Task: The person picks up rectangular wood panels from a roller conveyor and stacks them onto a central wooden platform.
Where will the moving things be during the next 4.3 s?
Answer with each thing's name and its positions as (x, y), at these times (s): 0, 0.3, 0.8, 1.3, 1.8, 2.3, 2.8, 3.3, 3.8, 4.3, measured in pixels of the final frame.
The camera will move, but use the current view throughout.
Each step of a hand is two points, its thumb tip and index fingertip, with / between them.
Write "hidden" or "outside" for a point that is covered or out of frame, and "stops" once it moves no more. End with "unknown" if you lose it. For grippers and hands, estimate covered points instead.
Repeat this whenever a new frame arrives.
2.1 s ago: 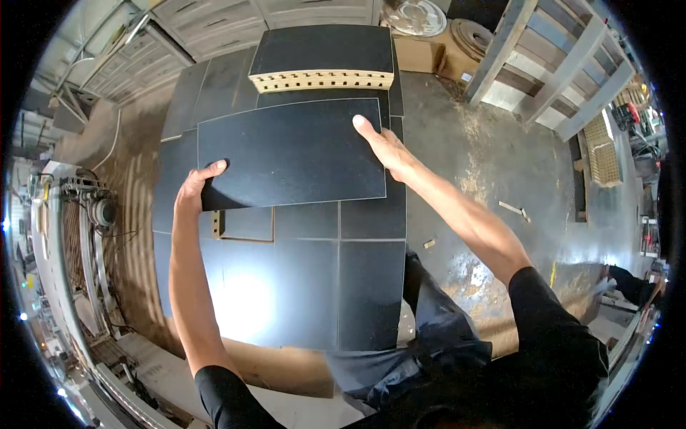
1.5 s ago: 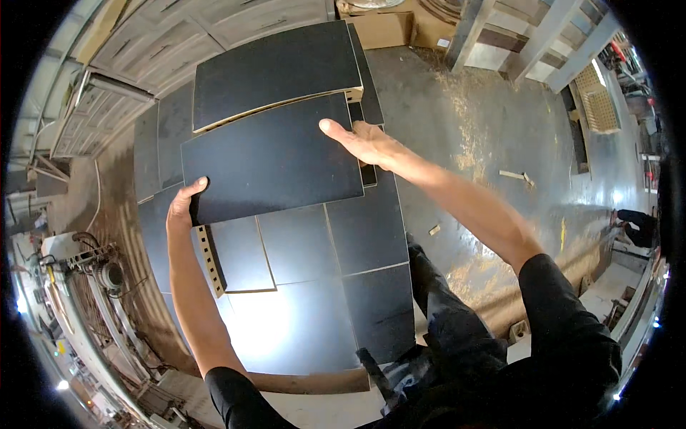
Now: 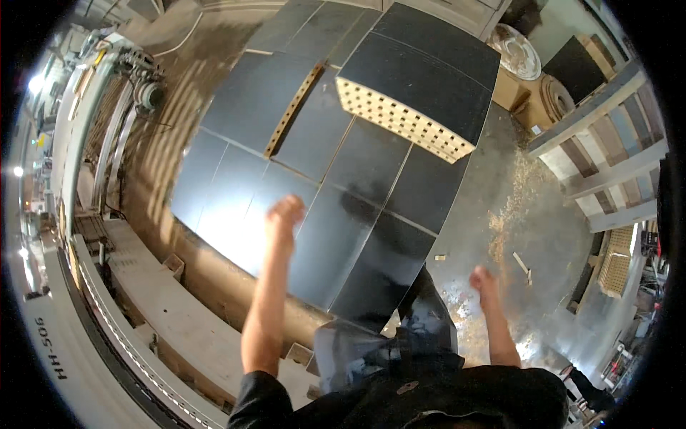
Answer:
grooved wood panel with black face: hidden hidden (73, 226) (73, 226) (73, 226) (77, 224) (78, 222) (77, 217) (76, 230) (77, 195)
grooved wood panel with black face: hidden hidden (66, 207) (66, 207) (66, 207) (68, 208) (69, 199) (61, 202) (73, 201) (75, 184)
left hand: (290, 193)/(295, 194) (287, 346)/(291, 341) (184, 323)/(188, 316) (92, 261)/(96, 257) (73, 222)/(76, 221) (61, 225)/(64, 226) (59, 213)/(61, 214) (55, 206)/(59, 201) (58, 202)/(62, 207) (65, 210)/(65, 212)
right hand: (477, 266)/(477, 274) (355, 353)/(359, 338) (242, 337)/(245, 322) (136, 239)/(140, 228) (70, 194)/(74, 192) (56, 189)/(60, 184) (58, 181)/(60, 182) (51, 193)/(48, 193) (53, 195)/(56, 192) (50, 191)/(43, 190)

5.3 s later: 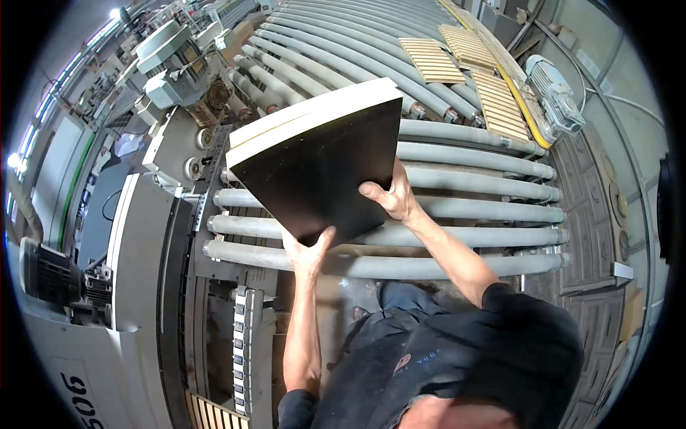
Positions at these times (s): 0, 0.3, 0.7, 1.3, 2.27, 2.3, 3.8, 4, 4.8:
grooved wood panel with black face: (309, 110) (305, 91) hidden hidden hidden hidden hidden hidden hidden
grooved wood panel with black face: (327, 172) (328, 158) (418, 148) (459, 163) (445, 160) (441, 161) (459, 153) (459, 153) hidden
grooved wood panel with black face: (217, 415) (217, 415) (217, 415) (217, 415) (217, 415) (217, 415) (354, 181) (378, 181) (487, 152)
left hand: (331, 227)/(305, 212) (345, 219)/(313, 203) (423, 189)/(393, 177) (434, 161)/(407, 149) (404, 171)/(385, 161) (390, 180)/(372, 171) (309, 276)/(302, 256) (322, 277)/(319, 261) (441, 185)/(425, 173)
right hand: (358, 191)/(365, 146) (379, 189)/(373, 166) (453, 168)/(444, 174) (479, 167)/(484, 175) (469, 147)/(473, 137) (462, 143)/(464, 132) (304, 161)/(274, 161) (325, 162)/(292, 164) (477, 161)/(482, 172)

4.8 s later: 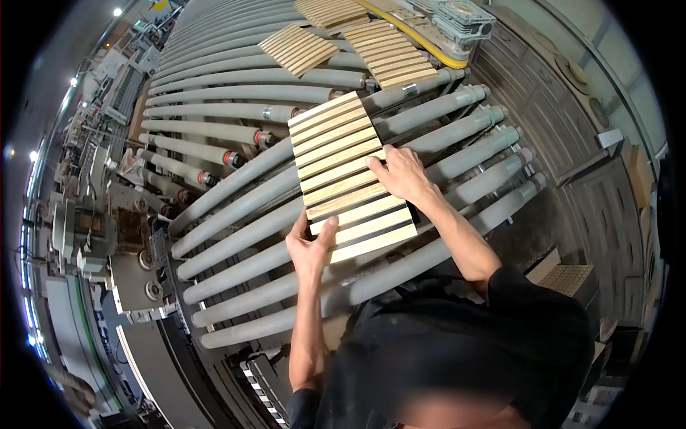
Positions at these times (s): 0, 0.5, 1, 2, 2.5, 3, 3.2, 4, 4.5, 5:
grooved wood panel with black face: (345, 177) (344, 163) (343, 166) (347, 171) (341, 171) (319, 188) stops
grooved wood panel with black face: hidden hidden hidden (172, 358) (172, 358) (172, 358) (172, 358) (169, 342) (120, 408) (198, 310)
left hand: (334, 218)/(319, 206) (359, 237)/(324, 211) (355, 250)/(321, 220) (327, 167)/(316, 163) (313, 185)/(291, 178) (237, 352)/(225, 361) (221, 342)/(211, 354) (219, 318)/(220, 314) (232, 368)/(189, 346) (277, 292)/(272, 276)
right hand: (369, 158)/(385, 162) (395, 204)/(392, 158) (407, 236)/(403, 172) (373, 140)/(372, 131) (366, 143)/(372, 116) (233, 236)/(224, 216) (204, 278)/(191, 259) (213, 280)/(232, 277) (185, 272)/(183, 292) (312, 168)/(287, 172)

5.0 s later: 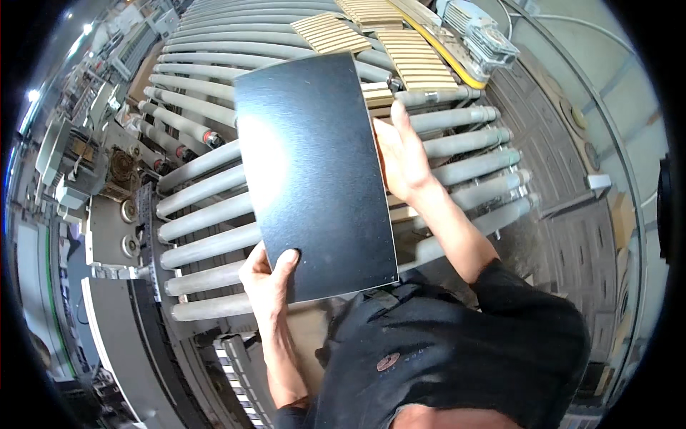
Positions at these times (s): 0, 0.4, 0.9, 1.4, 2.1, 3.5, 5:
grooved wood panel with black face: (318, 180) (398, 112) (391, 107) (393, 107) (403, 132) outside outside
left hand: (295, 250)/(287, 234) (362, 176)/(337, 174) (384, 203)/(374, 218) (393, 194)/(374, 207) (389, 179)/(315, 158) outside outside/(491, 423)
right hand: (379, 119)/(338, 124) (392, 114)/(414, 124) (341, 86)/(337, 88) (371, 85)/(353, 89) (432, 89)/(430, 75) (299, 414)/(271, 397) outside

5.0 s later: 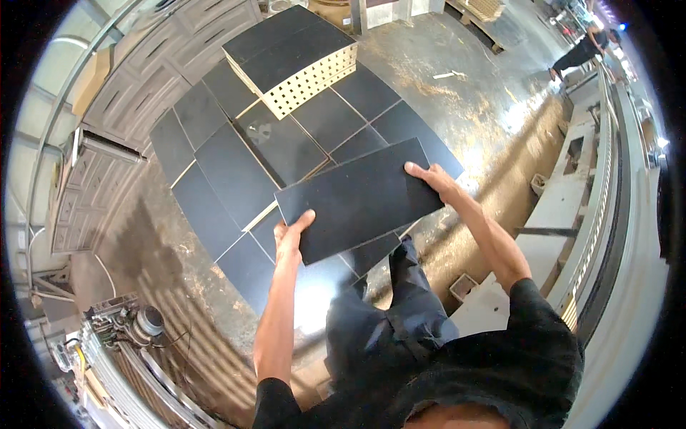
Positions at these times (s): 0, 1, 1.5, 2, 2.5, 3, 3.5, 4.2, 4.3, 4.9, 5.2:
grooved wood panel with black face: (359, 199) (341, 97) (335, 100) (337, 97) (336, 96) (337, 99) (337, 99) hidden hidden hidden hidden
left hand: (312, 212)/(302, 211) (310, 105)/(299, 119) (306, 110)/(293, 123) (314, 139)/(321, 161) (314, 130)/(317, 143) (400, 272)/(397, 270) (284, 402)/(283, 397) (256, 426)/(256, 421) outside outside outside
right hand: (408, 165)/(413, 183) (362, 69)/(371, 81) (357, 72)/(372, 77) (390, 87)/(386, 106) (384, 84)/(378, 97) (403, 219)/(401, 223) (322, 370)/(322, 364) (245, 414)/(242, 408) (231, 423)/(228, 418) outside outside

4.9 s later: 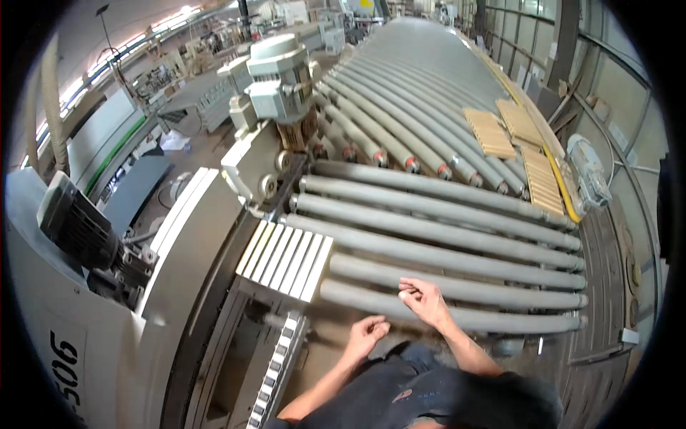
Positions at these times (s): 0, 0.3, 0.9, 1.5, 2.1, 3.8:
grooved wood panel with black face: (284, 261) (284, 261) (314, 204) (344, 212) (445, 194) (461, 244)
left hand: (389, 328)/(385, 319) (378, 311)/(374, 304) (308, 231)/(286, 230) (352, 242)/(342, 239) (420, 255)/(417, 230) (388, 263)/(386, 257)
right hand: (403, 294)/(403, 278) (403, 250)/(402, 237) (336, 186)/(342, 168) (390, 202)/(381, 211) (438, 176)/(411, 169) (618, 225)/(635, 181)

